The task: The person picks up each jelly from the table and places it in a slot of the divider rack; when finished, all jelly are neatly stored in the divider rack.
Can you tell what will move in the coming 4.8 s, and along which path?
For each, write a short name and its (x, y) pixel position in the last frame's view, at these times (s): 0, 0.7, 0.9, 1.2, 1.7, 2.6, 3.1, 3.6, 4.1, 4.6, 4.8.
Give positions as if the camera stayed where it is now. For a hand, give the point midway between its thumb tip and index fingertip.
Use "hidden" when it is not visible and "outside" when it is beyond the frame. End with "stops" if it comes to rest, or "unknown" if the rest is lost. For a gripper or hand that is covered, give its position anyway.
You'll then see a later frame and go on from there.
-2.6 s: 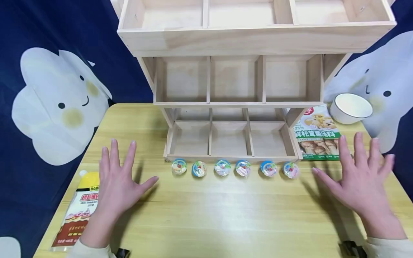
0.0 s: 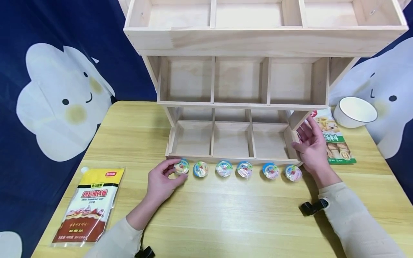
yellow jelly cup: (181, 167) (178, 168) (177, 169) (175, 169) (173, 169) (180, 150) (185, 136) (193, 130) (197, 127) stops
left hand: (182, 170) (179, 171) (179, 172) (176, 173) (174, 172) (181, 152) (187, 139) (194, 132) (199, 129) stops

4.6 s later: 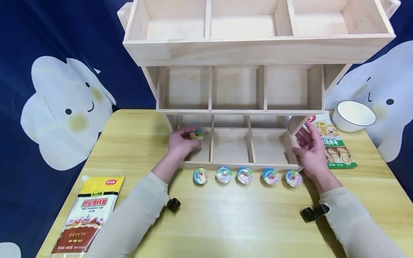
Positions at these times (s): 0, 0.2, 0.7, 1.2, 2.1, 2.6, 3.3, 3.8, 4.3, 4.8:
yellow jelly cup: (197, 134) (198, 135) (200, 135) (203, 137) stops
left hand: (198, 137) (199, 138) (200, 139) (202, 139) (204, 141) (203, 140) (199, 138) (196, 143) (193, 150) (191, 162)

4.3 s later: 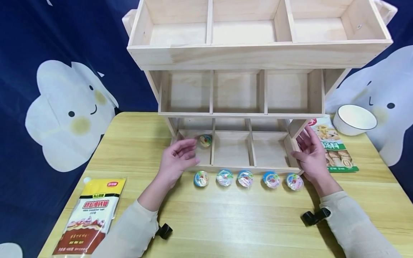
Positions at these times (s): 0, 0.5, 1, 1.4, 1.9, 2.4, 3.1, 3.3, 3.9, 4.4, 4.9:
left hand: (195, 152) (192, 164) (190, 175) (190, 180) (197, 181) (202, 181) (202, 180) (200, 180) (204, 181) (202, 182) (202, 177)

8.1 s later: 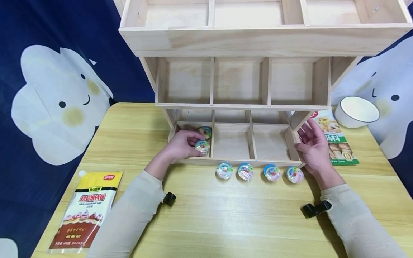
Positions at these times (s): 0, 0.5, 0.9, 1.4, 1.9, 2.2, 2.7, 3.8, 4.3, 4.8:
left hand: (203, 148) (200, 144) (195, 140) (194, 141) (202, 151) (204, 156) (207, 166) (219, 176) (220, 175) (222, 174)

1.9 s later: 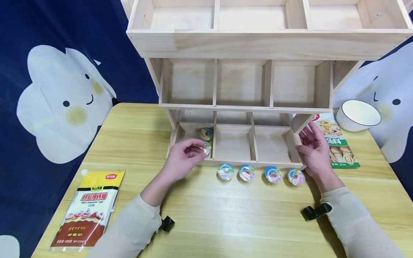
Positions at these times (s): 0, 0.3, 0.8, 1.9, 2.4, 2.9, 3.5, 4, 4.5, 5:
left hand: (204, 151) (206, 157) (209, 166) (220, 177) (222, 176) (223, 175) (226, 175) stops

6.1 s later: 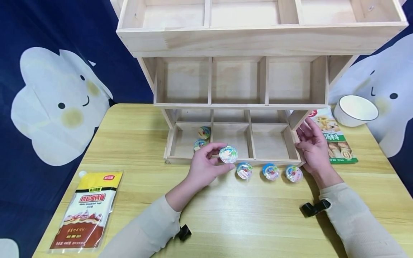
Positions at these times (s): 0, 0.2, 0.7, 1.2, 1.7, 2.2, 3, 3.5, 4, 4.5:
pale green jelly cup: (228, 154) (230, 150) (233, 139) (237, 132) (240, 128) (240, 131) (241, 134) stops
left hand: (229, 158) (231, 153) (234, 141) (238, 134) (241, 130) (241, 133) (242, 136) stops

